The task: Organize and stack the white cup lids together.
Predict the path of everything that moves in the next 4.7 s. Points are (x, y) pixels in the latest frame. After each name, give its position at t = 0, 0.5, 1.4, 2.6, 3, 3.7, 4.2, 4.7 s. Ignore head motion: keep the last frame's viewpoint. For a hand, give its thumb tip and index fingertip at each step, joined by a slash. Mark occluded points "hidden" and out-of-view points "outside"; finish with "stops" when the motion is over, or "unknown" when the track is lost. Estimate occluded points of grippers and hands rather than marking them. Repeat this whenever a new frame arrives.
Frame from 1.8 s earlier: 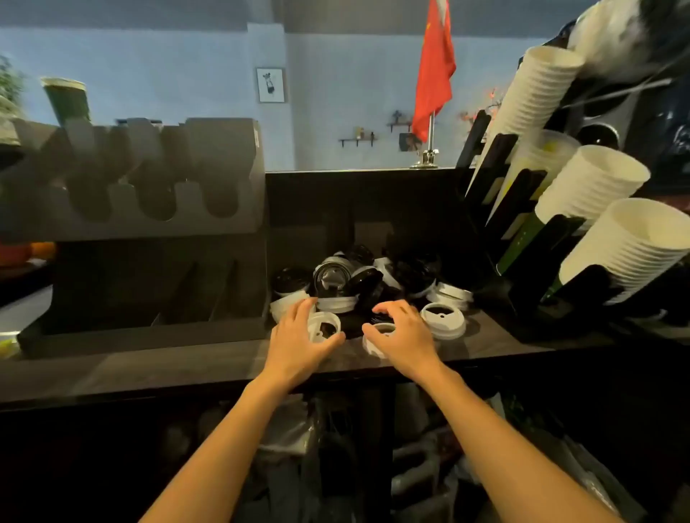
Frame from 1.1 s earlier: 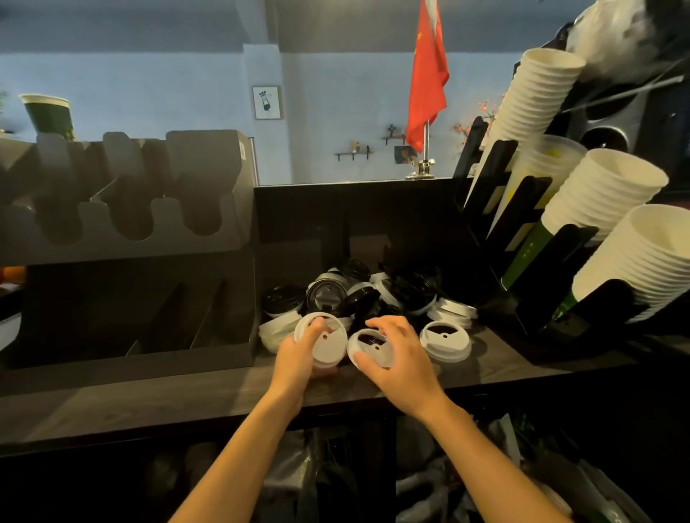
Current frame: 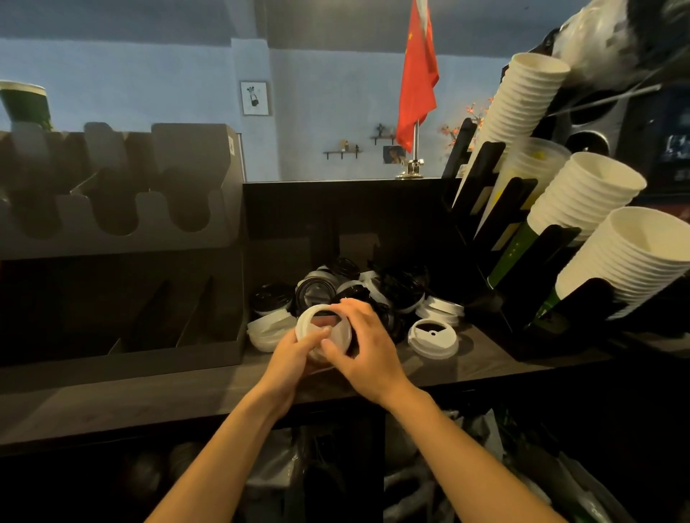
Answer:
white cup lid stack: (322, 333) (369, 335) (373, 339) (248, 344) (239, 342) (254, 334) (264, 331) (244, 334)
white cup lid: (325, 330) (370, 334) hidden hidden hidden hidden hidden hidden
white cup lid: (433, 338) (423, 330) (378, 338) (244, 341) (235, 340) (248, 331) hidden hidden
white cup lid: (271, 325) (271, 325) (271, 325) (276, 322) (285, 331) (280, 324) (265, 328) (243, 332)
left hand: (330, 329)/(336, 321) (377, 330)/(373, 323) (375, 325)/(373, 320) (248, 332)/(244, 330) (238, 332)/(240, 333) (246, 315)/(259, 316) (265, 329)/(265, 317) (237, 321)/(241, 324)
right hand: (323, 340)/(331, 305) (409, 344)/(431, 313) (365, 363)/(380, 307) (281, 346)/(277, 323) (284, 338)/(297, 328) (286, 315)/(302, 319) (271, 324)/(295, 347) (280, 351)/(287, 337)

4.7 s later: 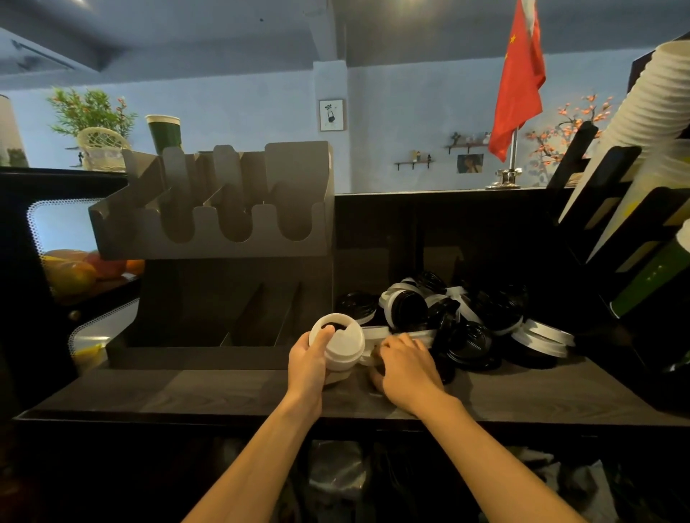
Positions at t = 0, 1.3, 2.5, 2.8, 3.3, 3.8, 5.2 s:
white cup lid stack: (337, 341) (342, 343) (362, 343) (366, 346) (368, 344) (365, 347) (331, 341)
white cup lid: (375, 342) (373, 337) (368, 342) (369, 346) (371, 344) (366, 346) (331, 338)
left hand: (332, 327)/(335, 331) (354, 328)/(350, 325) (345, 332)/(360, 328) (345, 334)/(363, 331) (345, 332)/(363, 328) (338, 335)/(359, 331) (333, 331)/(319, 328)
right hand: (370, 362)/(375, 347) (384, 328)/(388, 315) (359, 344)/(388, 341) (371, 334)/(393, 355) (383, 324)/(397, 355) (376, 335)/(400, 366) (353, 362)/(371, 339)

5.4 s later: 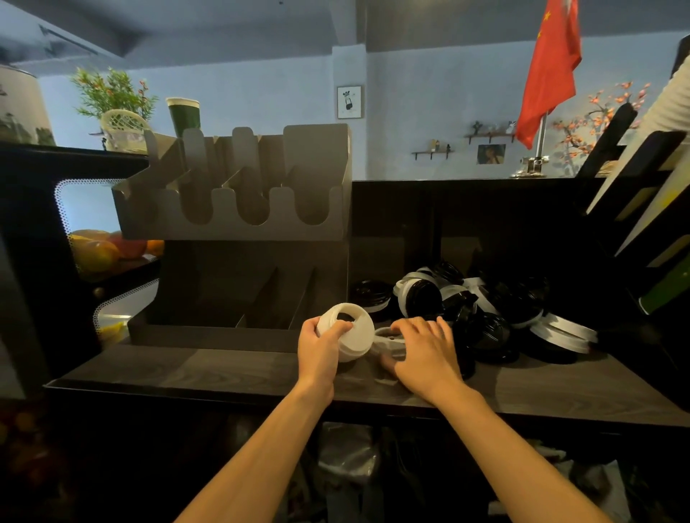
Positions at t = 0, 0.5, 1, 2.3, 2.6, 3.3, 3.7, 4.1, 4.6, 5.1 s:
white cup lid stack: (346, 331) (346, 332) (370, 337) (372, 337) (375, 337) (373, 332) (374, 330) (363, 335) (358, 334) (269, 343)
white cup lid: (389, 344) (389, 351) (383, 330) (375, 335) (379, 336) (376, 326) (373, 324) (361, 325) (355, 324) (258, 337)
left hand: (350, 320)/(332, 314) (351, 322)/(331, 316) (365, 307)/(369, 320) (368, 330)/(367, 330) (371, 335)/(374, 324) (367, 317)/(367, 322) (373, 313)/(362, 316) (351, 315)/(353, 318) (358, 322)/(339, 311) (251, 336)/(239, 330)
right hand: (378, 346)/(388, 321) (369, 357)/(392, 337) (366, 348)/(387, 302) (373, 334)/(380, 298) (383, 326)/(385, 301) (399, 314)/(390, 304) (358, 357)/(385, 299) (359, 368)/(369, 311) (352, 371)/(366, 316) (254, 372)/(277, 329)

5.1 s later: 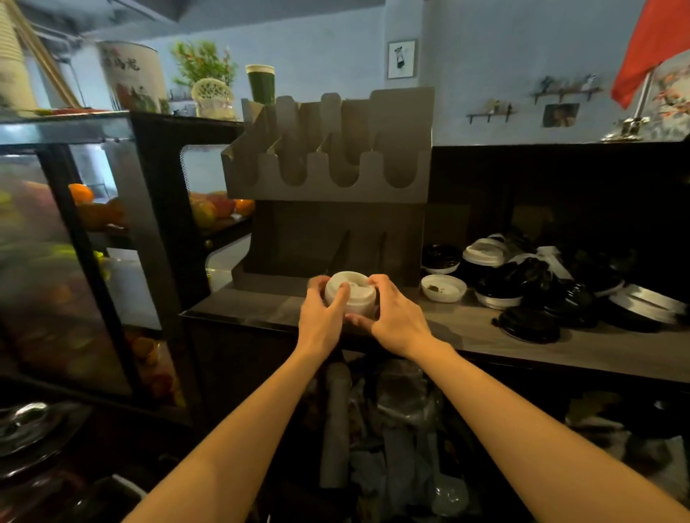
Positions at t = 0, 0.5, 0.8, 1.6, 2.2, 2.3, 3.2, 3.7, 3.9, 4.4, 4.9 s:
white cup lid stack: (350, 294) (341, 299) (332, 305) stops
white cup lid: (443, 288) (443, 288) (443, 288) (448, 288) (450, 282) (446, 283) (465, 284) (474, 287) (476, 289) (477, 285) (485, 285)
white cup lid: hidden hidden hidden (499, 294) (499, 294) (496, 290) (487, 280) (492, 285) (493, 286) (496, 282) (503, 282)
left hand: (346, 285)/(333, 280) (333, 284)/(323, 283) (388, 277)/(376, 259) (467, 300)/(461, 290) (448, 264)/(444, 267) (441, 263)/(434, 257) (468, 262)/(475, 264) (458, 269)/(477, 276) (458, 273)/(478, 284) (466, 269)/(486, 283) (475, 273)/(493, 286)
right hand: (349, 315)/(366, 280) (348, 315)/(354, 280) (395, 299)/(398, 276) (513, 302)/(516, 288) (495, 301)/(497, 281) (494, 297)/(500, 278) (468, 303)/(493, 253) (466, 306)/(493, 258) (466, 305)/(496, 265) (466, 299)/(495, 254) (473, 291)/(501, 267)

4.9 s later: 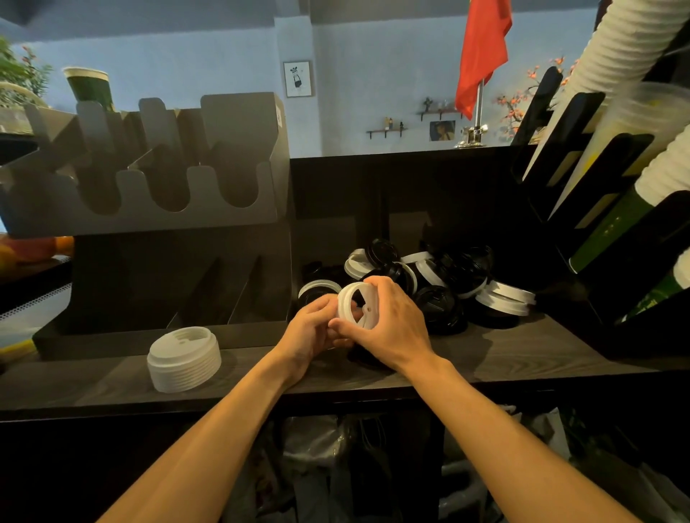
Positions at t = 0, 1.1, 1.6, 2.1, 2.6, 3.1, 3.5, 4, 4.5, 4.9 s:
white cup lid: (355, 306) (322, 300) (332, 306) (332, 306) (333, 305) (333, 306) (333, 307) (338, 310) (338, 313) (336, 305)
white cup lid: (360, 305) (321, 299) (331, 305) (331, 305) (332, 304) (331, 305) (330, 305) (336, 309) (337, 312) (336, 304)
white cup lid: hidden hidden hidden hidden hidden hidden (364, 291) (387, 301) (386, 312) (388, 308)
left hand: (337, 297)/(358, 308) (302, 291)/(313, 302) (313, 293)/(323, 303) (314, 293)/(323, 304) (314, 292)/(323, 303) (314, 292)/(323, 305) (315, 293)/(323, 305) (320, 291)/(328, 304) (325, 294)/(331, 309) (327, 297)/(331, 309)
right hand: (331, 319)/(364, 285) (352, 318)/(357, 295) (354, 315)/(364, 315) (359, 317)/(363, 301) (360, 318)/(366, 304) (367, 302)/(371, 289) (370, 286)/(374, 280) (413, 282)/(406, 280) (375, 320)/(384, 293) (372, 327)/(396, 283)

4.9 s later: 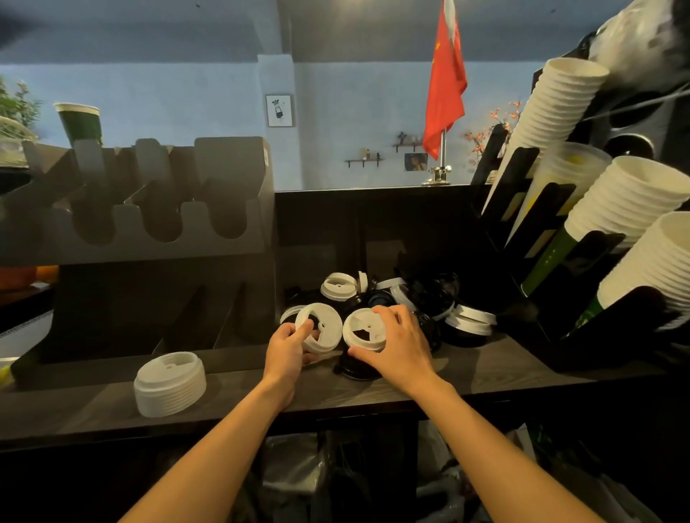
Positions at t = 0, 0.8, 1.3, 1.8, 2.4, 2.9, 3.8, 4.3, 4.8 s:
white cup lid: (318, 328) (322, 319) (332, 320) (330, 324) (330, 325) (324, 332) (321, 339) (320, 346) (332, 337)
white cup lid: (365, 330) (335, 319) (340, 319) (336, 322) (335, 322) (328, 330) (325, 338) (322, 345) (336, 336)
left hand: (309, 320)/(313, 332) (313, 327)/(327, 329) (315, 327)/(337, 323) (316, 323)/(335, 322) (305, 322)/(327, 320) (301, 322)/(326, 323) (301, 316)/(327, 328) (317, 318)/(331, 326) (332, 326)/(331, 331)
right hand: (350, 348)/(372, 307) (311, 336)/(345, 290) (316, 334)/(349, 294) (313, 338)/(346, 297) (316, 332)/(345, 289) (311, 348)/(331, 295) (307, 360)/(328, 309) (315, 369)/(317, 310) (333, 326)/(341, 303)

